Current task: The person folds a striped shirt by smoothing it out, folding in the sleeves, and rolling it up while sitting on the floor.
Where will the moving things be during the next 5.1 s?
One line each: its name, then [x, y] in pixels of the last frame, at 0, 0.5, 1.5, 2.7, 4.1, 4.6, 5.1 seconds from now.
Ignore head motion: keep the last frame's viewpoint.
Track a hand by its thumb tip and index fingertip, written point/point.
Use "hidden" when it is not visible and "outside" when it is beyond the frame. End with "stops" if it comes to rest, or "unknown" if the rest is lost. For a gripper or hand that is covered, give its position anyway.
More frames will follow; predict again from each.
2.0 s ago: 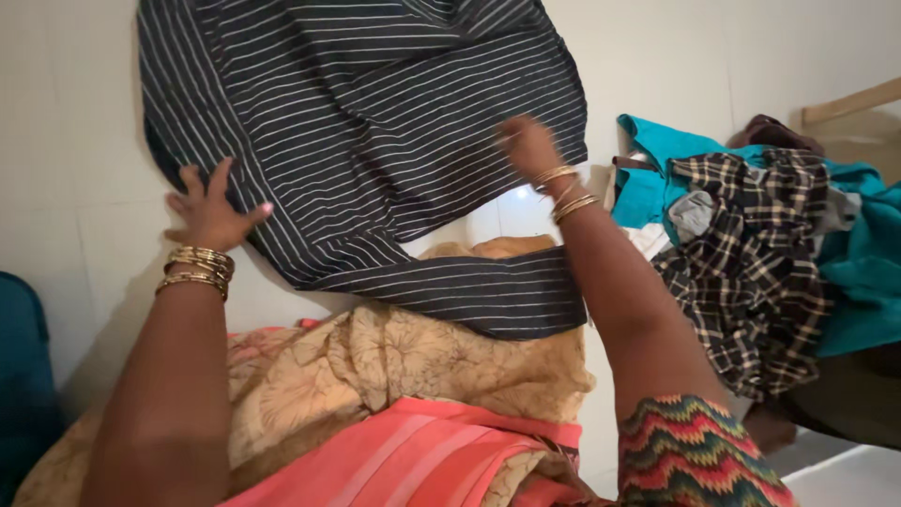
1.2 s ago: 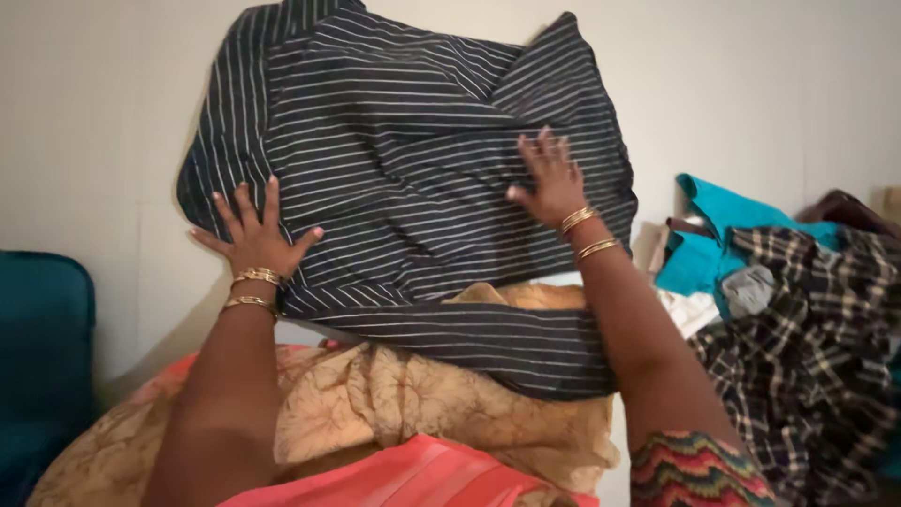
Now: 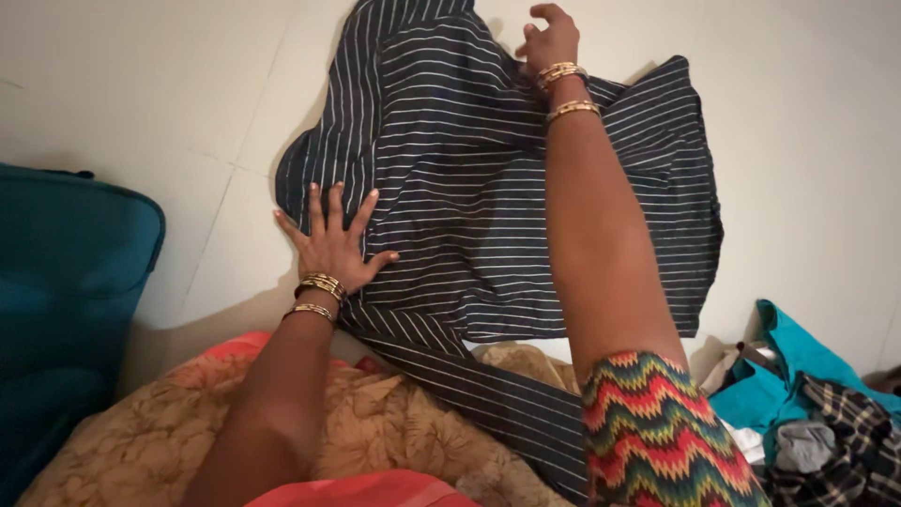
black striped shirt: [493, 197] [494, 194] [488, 212] [489, 233] [504, 183] [515, 190] [507, 168]
left hand: [399, 257]/[373, 192] [398, 257]/[374, 191] [371, 261]/[342, 192] [496, 89]/[494, 54] [449, 184]/[421, 117] [456, 258]/[439, 196] [442, 260]/[432, 194]
right hand: [529, 28]/[532, 13] [564, 8]/outside [784, 95]/[787, 113] [631, 247]/[664, 212] [547, 262]/[561, 216] [496, 291]/[492, 246] [545, 249]/[559, 206]

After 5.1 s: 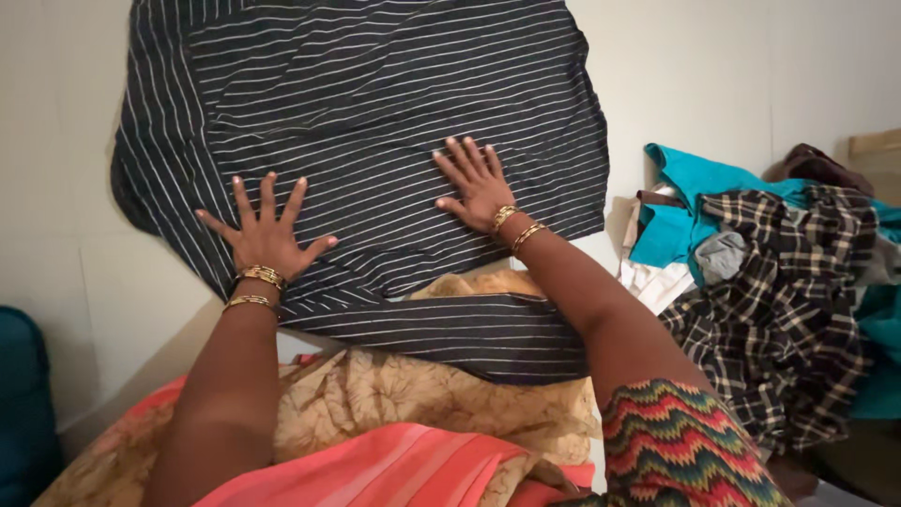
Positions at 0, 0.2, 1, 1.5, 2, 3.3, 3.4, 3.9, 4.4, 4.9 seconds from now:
black striped shirt: [366, 134] [380, 169] [391, 208] [395, 180] [398, 164] [382, 163] [382, 163] [419, 172] [412, 177] [406, 178]
left hand: [336, 246]/[302, 185] [331, 249]/[302, 199] [293, 295]/[287, 273] [301, 247]/[275, 256] [303, 237]/[280, 243] [373, 270]/[368, 251] [373, 282]/[367, 238] [378, 294]/[372, 250] [228, 247]/[232, 232] [249, 275]/[249, 261]
right hand: [437, 202]/[436, 155] [456, 207]/[457, 174] [652, 274]/[661, 259] [621, 111]/[630, 110] [594, 192]/[598, 190] [565, 158]/[588, 144] [470, 182]/[489, 152] [540, 213]/[553, 178] [558, 272]/[556, 247] [572, 272]/[572, 262]

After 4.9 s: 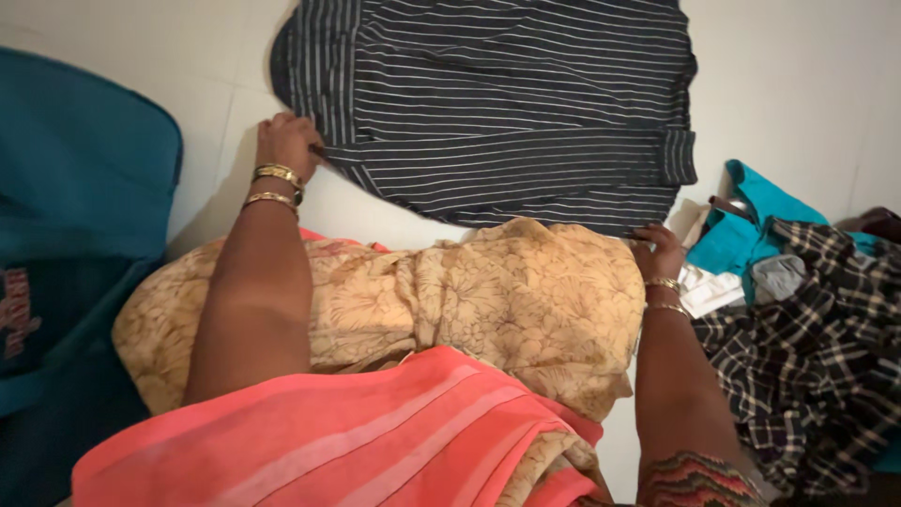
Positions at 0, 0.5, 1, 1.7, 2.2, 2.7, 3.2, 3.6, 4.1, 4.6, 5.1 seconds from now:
black striped shirt: [493, 99] [478, 86] [484, 101] [490, 92] [493, 111] [483, 131] [484, 145] [480, 139] [494, 156] [471, 144] [487, 139]
left hand: [317, 162]/[320, 148] [305, 159]/[297, 148] [308, 130]/[297, 123] [425, 178]/[417, 125] [432, 190]/[426, 136] [431, 170]/[424, 136] [447, 186]/[443, 153] [405, 159]/[396, 151] [418, 165]/[412, 171] [418, 147]/[410, 123] [423, 127]/[417, 111]
right hand: [635, 241]/[638, 230] [666, 224]/[668, 219] [699, 101]/[713, 84] [425, 172]/[423, 116] [567, 149]/[594, 107] [545, 76]/[553, 73] [438, 10]/outside [490, 143]/[474, 139] [446, 71]/[454, 70] [518, 5]/outside [565, 144]/[567, 125]

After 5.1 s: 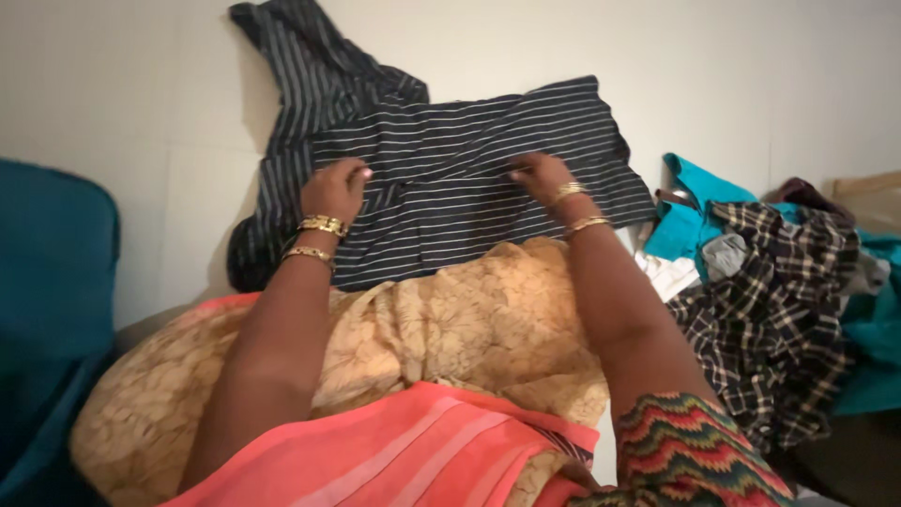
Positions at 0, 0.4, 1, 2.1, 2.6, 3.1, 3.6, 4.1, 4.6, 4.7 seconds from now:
black striped shirt: [436, 183] [450, 176] [434, 166] [433, 172] [431, 171] [417, 159] [437, 164] [432, 151] [434, 147] [434, 141]
left hand: [374, 179]/[366, 165] [381, 185]/[344, 136] [273, 72]/[230, 67] [266, 75]/[253, 64] [343, 85]/[339, 78] [323, 57]/[342, 58] [249, 79]/[305, 76] [243, 54]/[269, 42] [269, 62]/[283, 49] [256, 55]/[279, 46]
right hand: [508, 180]/[508, 163] [490, 147]/[492, 111] [586, 70]/[604, 68] outside [381, 12]/[382, 5] outside [555, 174]/[553, 161] [525, 201]/[523, 192] [586, 116]/[606, 103] [570, 116]/[593, 104]

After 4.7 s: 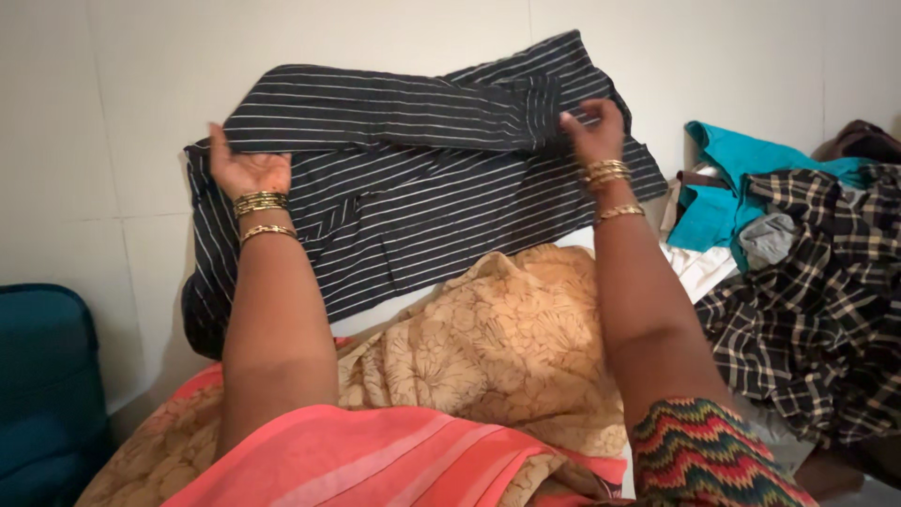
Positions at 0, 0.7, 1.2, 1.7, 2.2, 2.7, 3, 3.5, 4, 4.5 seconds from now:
black striped shirt: [420, 176] [427, 183] [426, 183] [422, 184] [427, 176] [406, 130] [406, 155] [392, 157] [426, 189] [415, 200]
left hand: [219, 125]/[243, 109] [247, 159]/[241, 148] [233, 200]/[233, 204] [321, 150]/[300, 113] [266, 125]/[240, 88] [222, 85]/[219, 76] [280, 185]/[277, 176] [349, 187]/[308, 135] [373, 215]/[345, 167] [244, 188]/[220, 141]
right hand: [564, 123]/[587, 106] [603, 96]/[626, 70] [600, 98]/[621, 68] [472, 138]/[473, 102] [559, 82]/[551, 30] unknown

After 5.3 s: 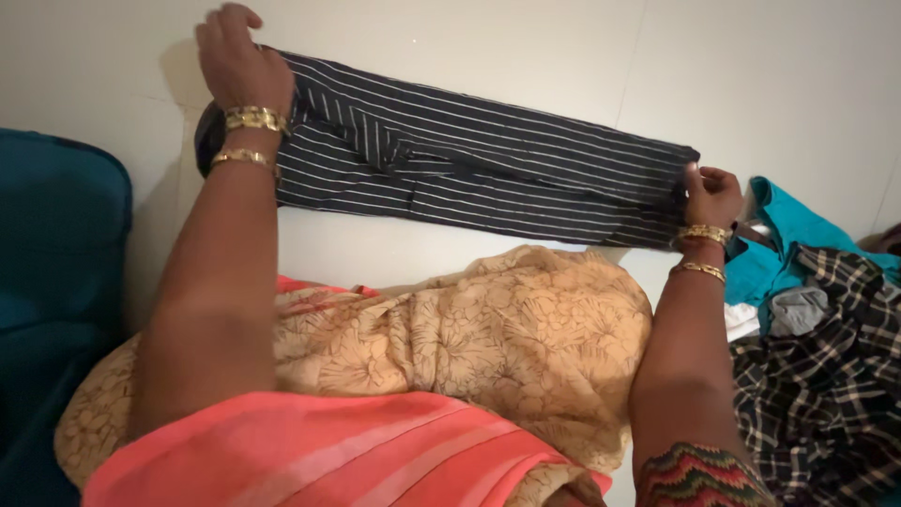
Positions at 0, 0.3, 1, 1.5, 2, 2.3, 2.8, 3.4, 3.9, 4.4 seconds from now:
black striped shirt: [458, 162] [453, 152] [464, 123] [458, 127] [454, 137] [458, 139] [456, 133] [472, 131] [463, 136] [473, 117]
left hand: [264, 46]/[259, 31] [373, 90]/[352, 132] [351, 48]/[341, 46] [348, 85]/[342, 84] [359, 90]/[342, 79] [360, 100]/[333, 98] [342, 61]/[358, 63] [346, 41]/[367, 52] [343, 63]/[360, 61] [337, 42]/[368, 63]
right hand: [687, 169]/[702, 170] [660, 186]/[682, 198] [690, 135]/[711, 125] [639, 135]/[646, 107] [693, 123]/[692, 97] [666, 136]/[660, 118] [625, 149]/[636, 114] [697, 68]/[695, 58] [688, 92]/[686, 77] [679, 34]/[676, 19]

